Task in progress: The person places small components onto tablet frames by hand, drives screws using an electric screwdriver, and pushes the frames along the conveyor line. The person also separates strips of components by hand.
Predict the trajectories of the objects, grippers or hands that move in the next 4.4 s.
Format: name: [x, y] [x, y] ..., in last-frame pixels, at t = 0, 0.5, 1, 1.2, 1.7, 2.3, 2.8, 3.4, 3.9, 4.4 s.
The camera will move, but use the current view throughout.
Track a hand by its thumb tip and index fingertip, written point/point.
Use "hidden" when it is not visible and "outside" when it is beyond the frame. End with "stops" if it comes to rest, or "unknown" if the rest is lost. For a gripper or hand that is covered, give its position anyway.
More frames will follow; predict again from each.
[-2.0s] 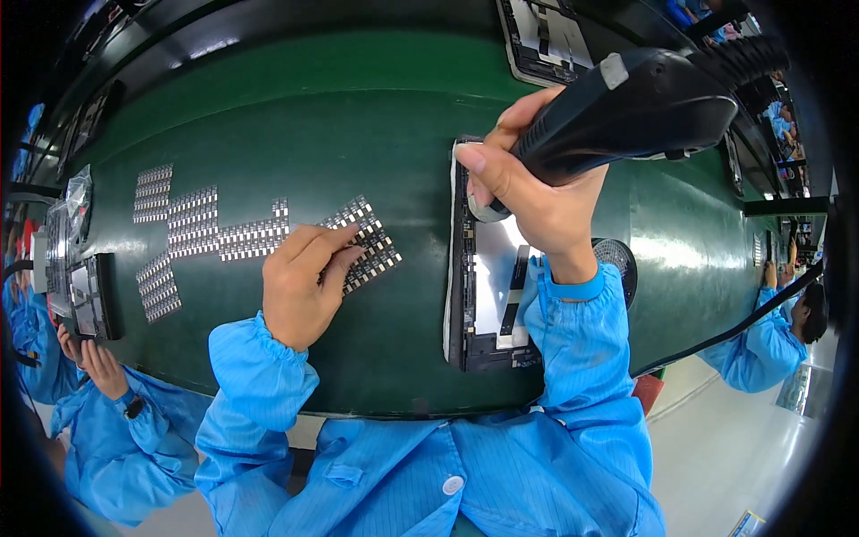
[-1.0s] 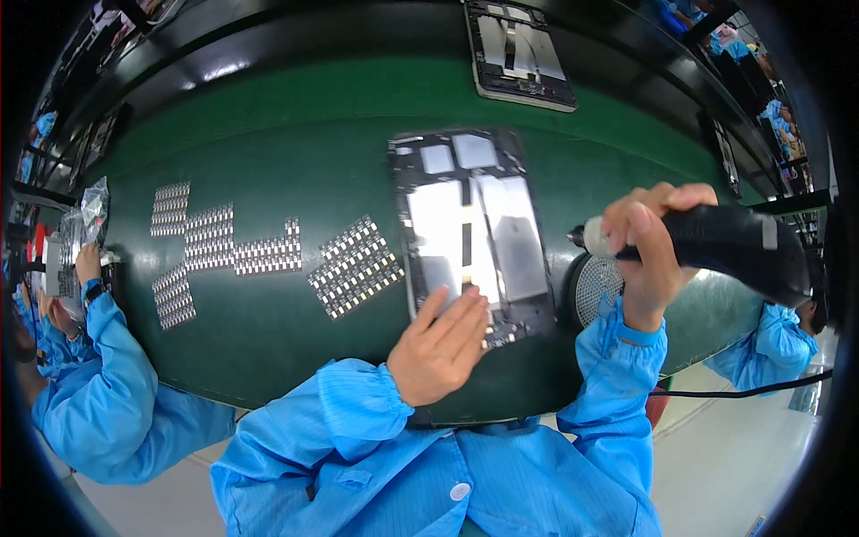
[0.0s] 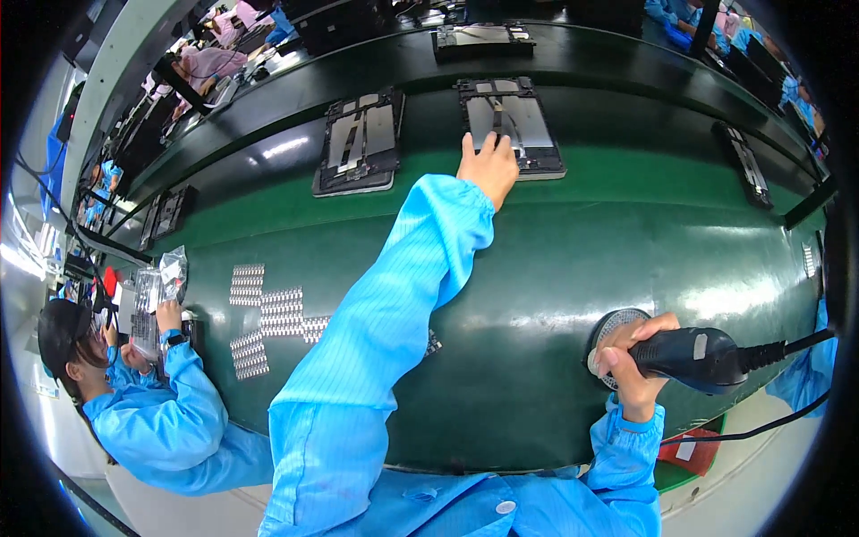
black electric screwdriver: [678, 357] [720, 339] [723, 296] [717, 295] [714, 291] [707, 295] [686, 326] [561, 228] [552, 230] [553, 239]
black tablet frame with silver panel: [510, 128] [549, 230] [543, 321] [553, 322] [533, 327] stops
left hand: [490, 175]/[506, 147] [507, 289]/[529, 255] [515, 424]/[523, 392] [506, 393]/[522, 387] [485, 355]/[489, 347] [450, 343]/[446, 336] [482, 292]/[479, 289] [488, 295]/[480, 295] [488, 295]/[482, 297] [385, 322]/[380, 310]
right hand: [605, 350]/[643, 332] [657, 325]/[695, 301] [665, 287]/[683, 276] [658, 286]/[677, 275] [657, 282]/[673, 276] [654, 282]/[674, 273] [619, 309]/[660, 287] [466, 263]/[489, 232] [462, 266]/[483, 239] [465, 267]/[488, 240]

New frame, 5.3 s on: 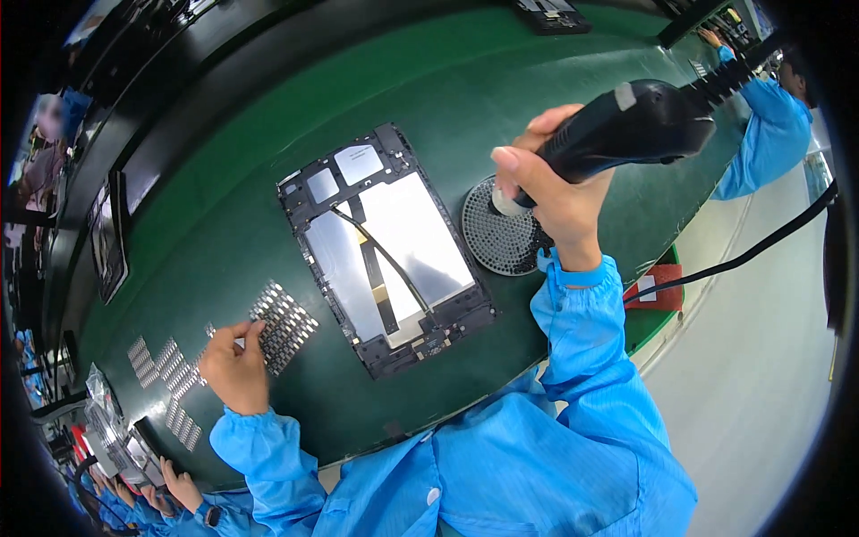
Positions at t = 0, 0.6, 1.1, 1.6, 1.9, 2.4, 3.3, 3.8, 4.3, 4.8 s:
black electric screwdriver: [611, 134] [572, 120] [531, 131] [293, 146] [291, 149] [296, 168] [534, 193] [477, 235] [379, 256] [378, 224]
black tablet frame with silver panel: [385, 251] [385, 251] [385, 251] [385, 251] [385, 251] [385, 251] [307, 126] [164, 171] stops
black tablet frame with silver panel: [550, 13] [550, 13] [550, 13] [550, 13] [550, 13] [550, 13] [550, 13] [550, 13] outside [401, 16]
sheet of small metal components: [279, 326] [255, 334] stops
left hand: [254, 333]/[245, 330] [308, 321]/[298, 320] [348, 324]/[349, 312] [332, 306]/[321, 295] [329, 306]/[318, 297] [314, 316]/[304, 303] [330, 219]/[309, 203] [333, 164]/[312, 136] [452, 64]/[430, 6] [322, 85]/[334, 44]
right hand: [499, 157]/[534, 121] [467, 148]/[496, 120] [400, 165]/[448, 83] [249, 242]/[249, 196] [251, 243]/[253, 197] [257, 253]/[256, 209] [442, 203]/[476, 149] [395, 285]/[403, 245] [391, 294]/[388, 250] [387, 267]/[400, 235]

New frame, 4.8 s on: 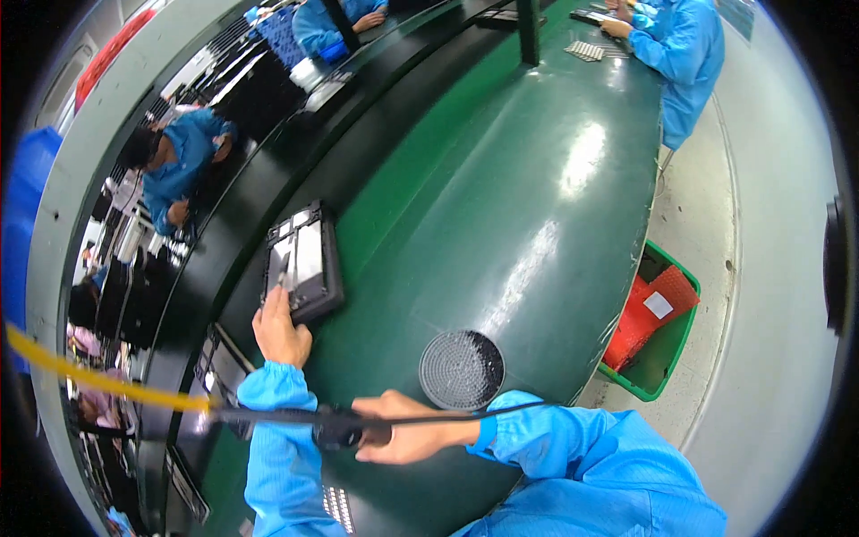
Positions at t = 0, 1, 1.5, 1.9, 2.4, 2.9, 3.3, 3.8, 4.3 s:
black electric screwdriver: [346, 430] [455, 297] [447, 296] [413, 373] [282, 425] [271, 423] [274, 431] [294, 416] [471, 296]
black tablet frame with silver panel: [302, 262] [380, 439] stops
left hand: [292, 325]/[282, 292] [429, 496]/[427, 493] [374, 494]/[369, 492] [359, 476]/[357, 472] [342, 440]/[338, 439] [348, 437]/[346, 440] [346, 437]/[346, 441] [335, 501]/[312, 494] [331, 498]/[318, 488]
right hand: [363, 451]/[362, 430] [402, 345]/[414, 318] [401, 345]/[406, 318] [379, 387]/[376, 353] [286, 456]/[269, 437] [278, 458]/[269, 442] [284, 469]/[273, 455] [292, 439]/[275, 403] [416, 331]/[430, 302]

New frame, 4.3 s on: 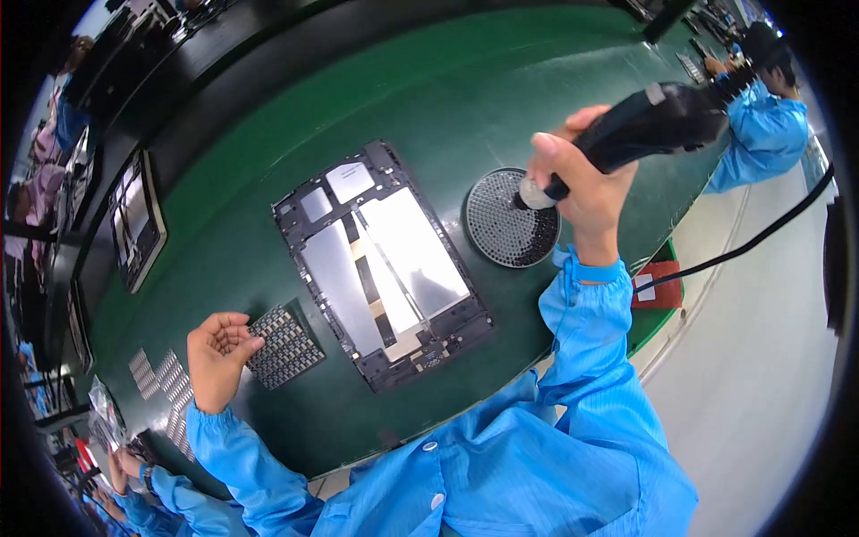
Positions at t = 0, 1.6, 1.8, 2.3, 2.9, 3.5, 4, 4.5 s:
black electric screwdriver: [631, 134] [281, 136] [279, 141] [287, 160] [420, 129] [469, 183] [472, 195] [471, 181]
black tablet frame with silver panel: [383, 264] [383, 264] [383, 264] [383, 264] [363, 234] [166, 149] stops
sheet of small metal components: [282, 345] [257, 346] stops
left hand: [260, 343]/[248, 324] [310, 307]/[301, 299] [304, 302]/[296, 293] [303, 314]/[298, 303] [441, 336]/[435, 309] [413, 280]/[396, 247] [434, 272]/[428, 264] [435, 265]/[429, 261]
right hand: [542, 137]/[571, 119] [239, 240]/[236, 190] [243, 231]/[240, 187] [247, 250]/[248, 216] [339, 162]/[363, 101] [388, 227]/[412, 181] [409, 212]/[422, 186] [405, 211]/[421, 172]

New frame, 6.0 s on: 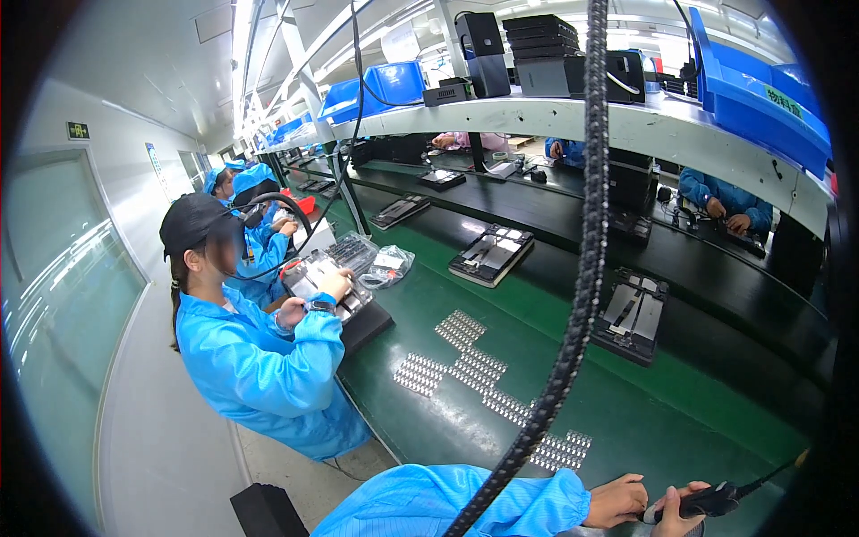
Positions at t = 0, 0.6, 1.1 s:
black electric screwdriver: [698, 503] [705, 513] [716, 512]
left hand: [629, 523]/[635, 517] [632, 535]/[639, 529] outside/[645, 532]
right hand: [671, 490]/[693, 482] [677, 502]/[699, 491] [708, 519]/[725, 486]

